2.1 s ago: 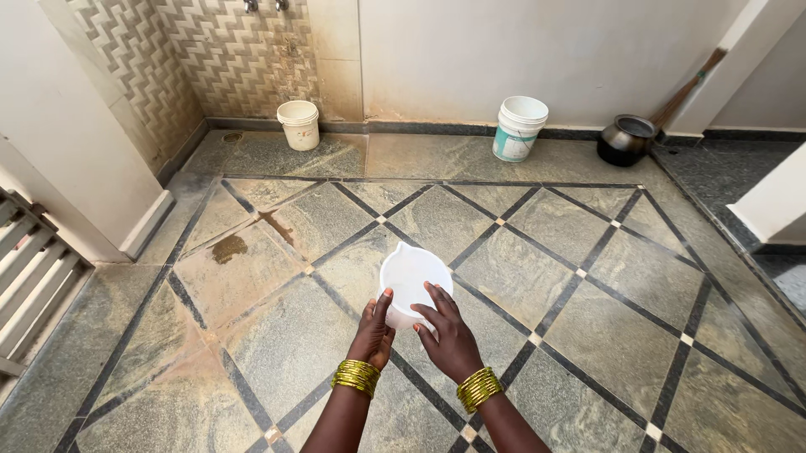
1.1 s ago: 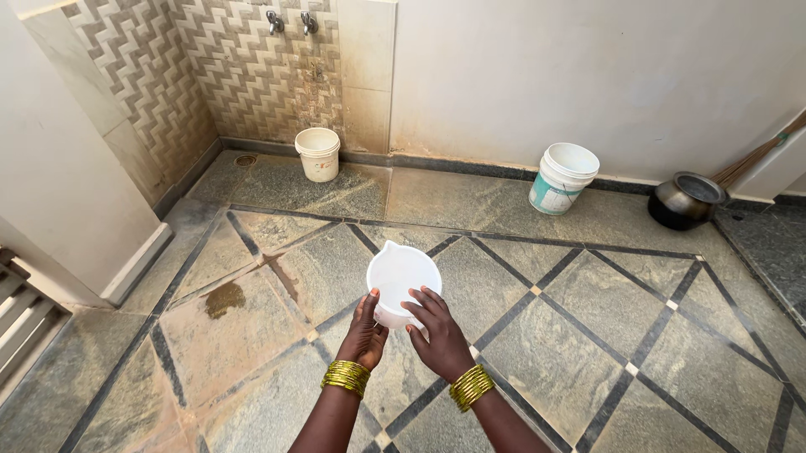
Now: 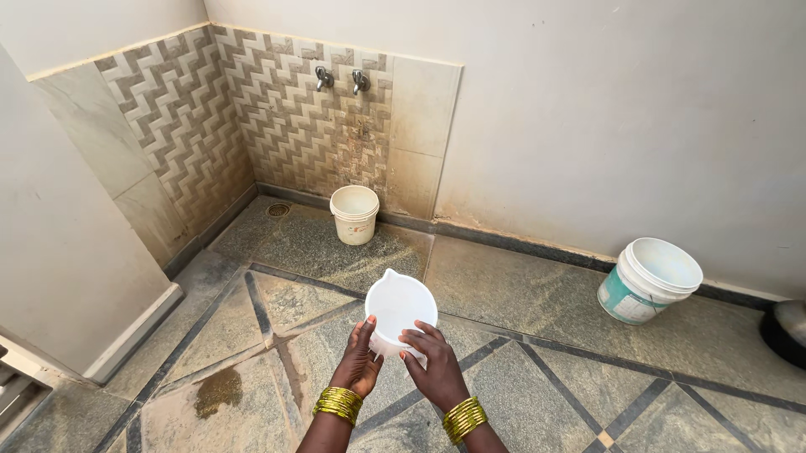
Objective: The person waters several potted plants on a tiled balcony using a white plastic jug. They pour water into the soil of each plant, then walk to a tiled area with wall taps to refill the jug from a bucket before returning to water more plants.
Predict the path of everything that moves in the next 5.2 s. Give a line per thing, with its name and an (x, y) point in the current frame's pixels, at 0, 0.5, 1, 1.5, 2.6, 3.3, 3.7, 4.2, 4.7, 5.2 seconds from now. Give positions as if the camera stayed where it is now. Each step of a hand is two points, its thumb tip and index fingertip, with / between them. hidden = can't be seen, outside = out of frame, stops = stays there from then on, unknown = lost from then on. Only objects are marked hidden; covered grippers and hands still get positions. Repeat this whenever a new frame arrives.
white plastic jug: (401, 311) (398, 252) (404, 203) (391, 177) (374, 136) (359, 135) (366, 156) (371, 182) (372, 213) (374, 234)
left hand: (369, 321)/(367, 319) (371, 261)/(371, 266) (380, 209)/(378, 220) (370, 184)/(371, 195) (357, 140)/(354, 154) (346, 142)/(338, 156) (355, 161)/(348, 173) (361, 190)/(358, 196) (363, 221)/(357, 213) (360, 221)/(352, 213)
right hand: (403, 355)/(401, 339) (400, 281)/(400, 272) (400, 228)/(400, 218) (392, 193)/(391, 185) (373, 147)/(372, 144) (359, 144)/(358, 139) (368, 166)/(366, 164) (375, 194)/(373, 192) (375, 222)/(375, 221) (376, 240)/(374, 236)

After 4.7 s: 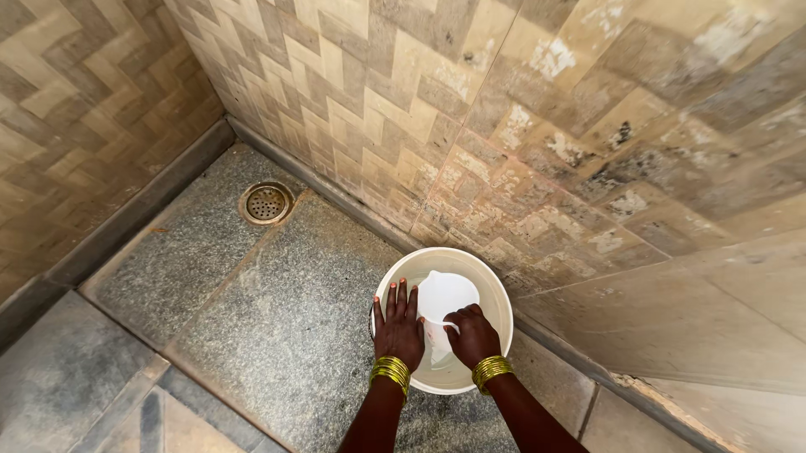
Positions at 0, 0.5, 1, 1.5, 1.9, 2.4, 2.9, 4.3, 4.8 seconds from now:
white plastic jug: (447, 297) (434, 313) (427, 303) (426, 303) (446, 313) (487, 291) (606, 209) hidden hidden
left hand: (420, 319)/(412, 287) (413, 320)/(402, 289) (412, 315)/(397, 285) (406, 312)/(391, 284) (410, 306)/(390, 290) (409, 295)/(400, 291) (483, 200)/(456, 213) unknown
right hand: (447, 328)/(447, 322) (436, 331)/(433, 320) (431, 319)/(426, 313) (439, 327)/(436, 328) (451, 345)/(451, 341) (500, 378)/(491, 355) (618, 387)/(608, 326) unknown

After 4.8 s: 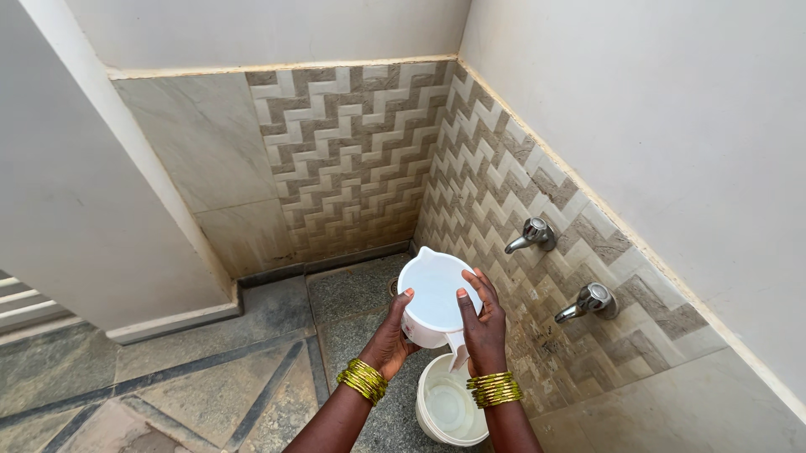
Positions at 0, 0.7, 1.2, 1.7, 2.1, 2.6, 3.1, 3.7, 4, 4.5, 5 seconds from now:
white plastic jug: (438, 296) (397, 325) (305, 370) (140, 437) outside outside outside outside outside hidden hidden
left hand: (405, 295)/(412, 293) (355, 335)/(363, 323) (254, 399)/(280, 370) outside/(107, 426) outside outside outside outside unknown
right hand: (460, 291)/(463, 273) (430, 307)/(417, 296) (337, 353)/(323, 336) (173, 429)/(165, 392) outside outside outside outside outside unknown

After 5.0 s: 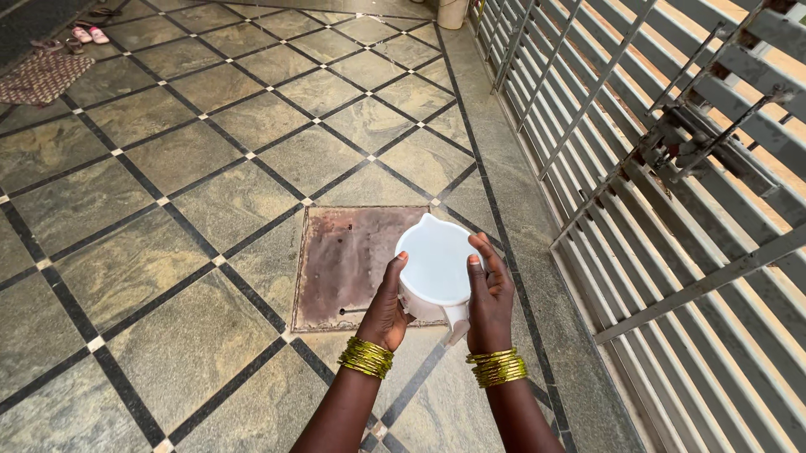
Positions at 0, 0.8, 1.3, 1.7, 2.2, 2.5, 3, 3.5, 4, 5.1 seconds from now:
white plastic jug: (438, 266) (403, 116) (386, 60) (384, 14) outside outside outside outside outside outside
left hand: (400, 259)/(411, 256) (377, 107)/(390, 125) (362, 54)/(374, 76) (366, 7)/(376, 26) outside/(370, 11) outside outside outside outside outside
right hand: (471, 257)/(471, 238) (421, 99)/(424, 96) (399, 44)/(400, 43) outside outside outside outside outside outside outside

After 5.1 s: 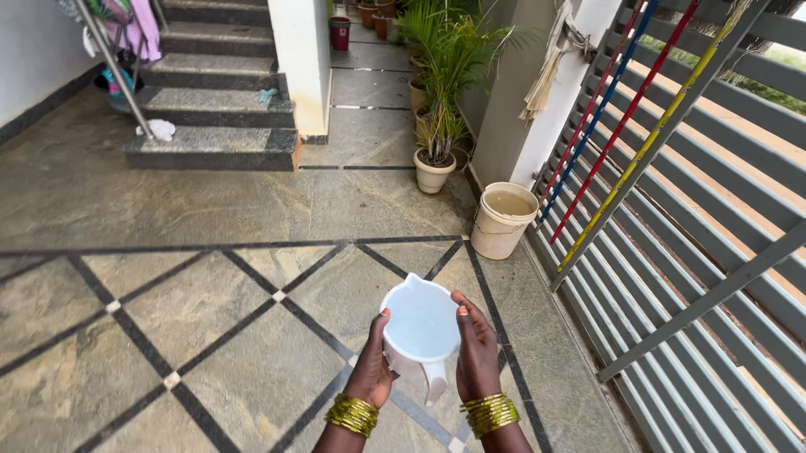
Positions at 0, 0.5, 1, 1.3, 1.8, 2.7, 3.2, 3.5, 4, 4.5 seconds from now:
white plastic jug: (422, 323) (395, 248) (350, 217) (339, 194) (348, 197) (299, 149) (294, 131) (301, 123) (309, 133) (324, 133)
left hand: (381, 314)/(390, 314) (363, 235)/(386, 245) (321, 208)/(340, 227) (312, 186)/(335, 207) (322, 191)/(342, 208) (276, 143)/(298, 162) (273, 122)/(292, 138) (281, 115)/(302, 130) (292, 124)/(309, 145) (307, 124)/(326, 144)
right hand: (461, 309)/(452, 297) (422, 229)/(420, 224) (371, 199)/(376, 195) (359, 176)/(365, 173) (364, 180)/(371, 179) (312, 133)/(319, 133) (306, 115)/(317, 117) (311, 109)/(323, 111) (320, 117)/(327, 121) (334, 119)/(344, 121)

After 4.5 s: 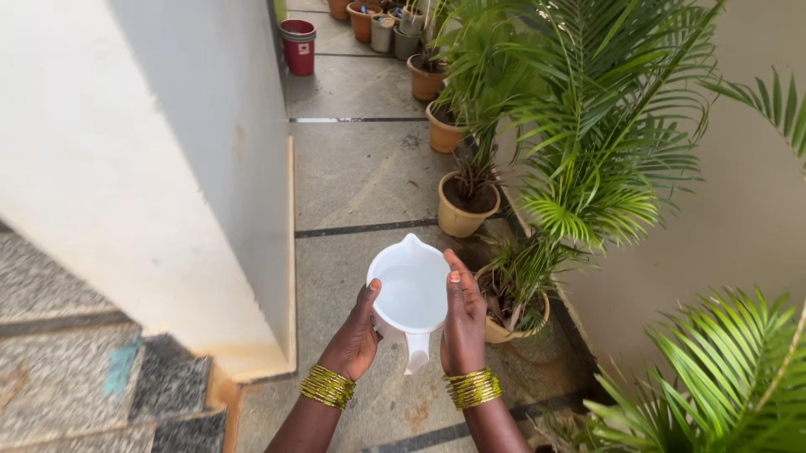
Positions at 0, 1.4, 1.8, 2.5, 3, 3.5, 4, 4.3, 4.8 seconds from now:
white plastic jug: (411, 288) (531, 276) (512, 280) (434, 264) (386, 250) (395, 251) (418, 234) (416, 229) (362, 237)
left hand: (371, 285)/(381, 279) (513, 259)/(506, 261) (488, 257)/(487, 271) (403, 244)/(408, 247) (328, 246)/(349, 246) (366, 245)/(369, 238) (390, 234)/(385, 227) (386, 222)/(391, 220) (335, 234)/(330, 231)
right hand: (455, 274)/(447, 254) (581, 261)/(569, 252) (564, 260)/(554, 252) (470, 235)/(459, 223) (423, 225)/(420, 211) (438, 233)/(436, 216) (461, 213)/(455, 200) (458, 210)/(453, 197) (399, 213)/(396, 200)

